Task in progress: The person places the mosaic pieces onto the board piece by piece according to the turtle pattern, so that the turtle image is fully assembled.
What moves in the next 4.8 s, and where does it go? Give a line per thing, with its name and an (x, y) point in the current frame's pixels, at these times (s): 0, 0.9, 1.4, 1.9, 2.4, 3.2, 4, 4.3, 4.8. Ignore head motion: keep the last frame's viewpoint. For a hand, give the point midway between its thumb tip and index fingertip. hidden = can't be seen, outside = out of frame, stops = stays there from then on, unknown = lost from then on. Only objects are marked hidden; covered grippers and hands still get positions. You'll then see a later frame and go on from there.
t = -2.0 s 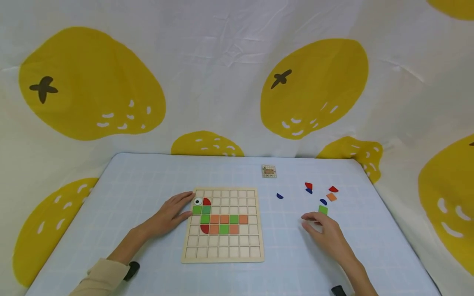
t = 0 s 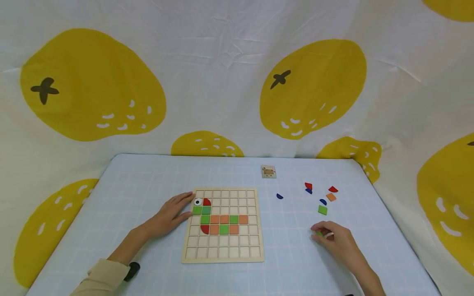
green square tile: (319, 234) (280, 220) (259, 222) (245, 225) (243, 229) stops
right hand: (313, 236) (279, 221) (258, 224) (245, 227) (243, 230) (248, 227) (283, 214) (293, 212) (313, 207)

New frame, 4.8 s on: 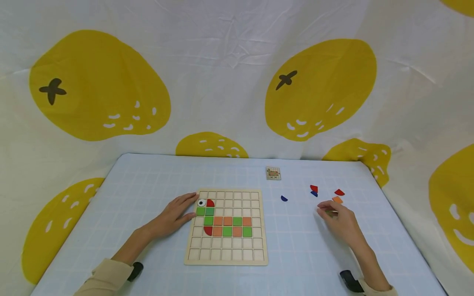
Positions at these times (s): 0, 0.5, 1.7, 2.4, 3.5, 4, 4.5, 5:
green square tile: (328, 214) (328, 214) (314, 210) (291, 206) (254, 202) (239, 207) (230, 209) (227, 212)
right hand: (319, 211) (329, 216) (316, 210) (293, 205) (255, 203) (239, 207) (230, 211) (226, 213)

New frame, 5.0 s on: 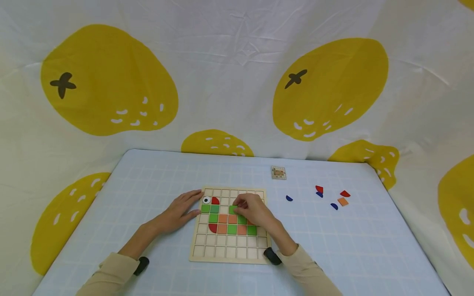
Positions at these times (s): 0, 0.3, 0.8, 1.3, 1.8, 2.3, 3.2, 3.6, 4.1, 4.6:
orange square tile: (343, 201) (343, 201) (343, 201) (343, 201) (343, 201) (343, 201) (343, 201) (343, 201) (342, 201) (332, 198)
right hand: (232, 211) (232, 210) (240, 206) (260, 203) (282, 198) (303, 196) (336, 196) (341, 201) (340, 201) (331, 197)

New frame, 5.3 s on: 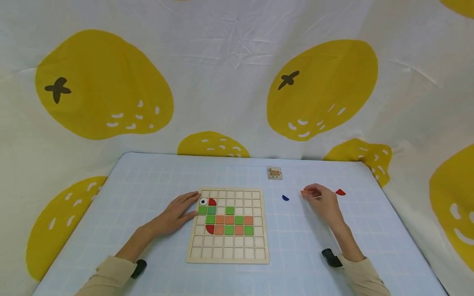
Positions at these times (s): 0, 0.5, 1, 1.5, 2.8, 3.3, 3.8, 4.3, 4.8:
orange square tile: (304, 193) (284, 193) (265, 195) (252, 200) (239, 211) stops
right hand: (305, 193) (284, 193) (265, 195) (252, 201) (239, 211) (247, 205) (265, 199) (285, 190) (300, 183)

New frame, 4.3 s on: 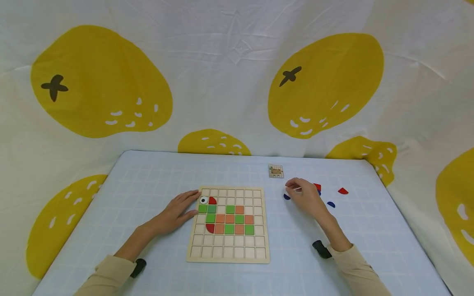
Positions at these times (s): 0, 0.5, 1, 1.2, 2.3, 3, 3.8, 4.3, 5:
red quarter-circle tile: (318, 187) hidden hidden hidden (314, 184) (296, 182) (264, 187) (249, 188) (231, 196)
right hand: (286, 189) (302, 182) (312, 180) (314, 181) (312, 184) (292, 183) (263, 186) (248, 188) (231, 196)

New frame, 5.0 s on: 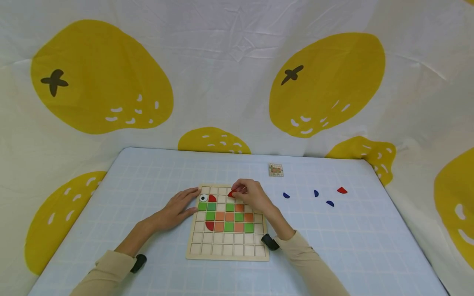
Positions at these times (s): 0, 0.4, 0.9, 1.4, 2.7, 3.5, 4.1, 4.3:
red quarter-circle tile: (231, 194) (224, 200) (221, 206) stops
right hand: (231, 194) (223, 201) (219, 206) (219, 207) (270, 192) (303, 188) (327, 185) (332, 186)

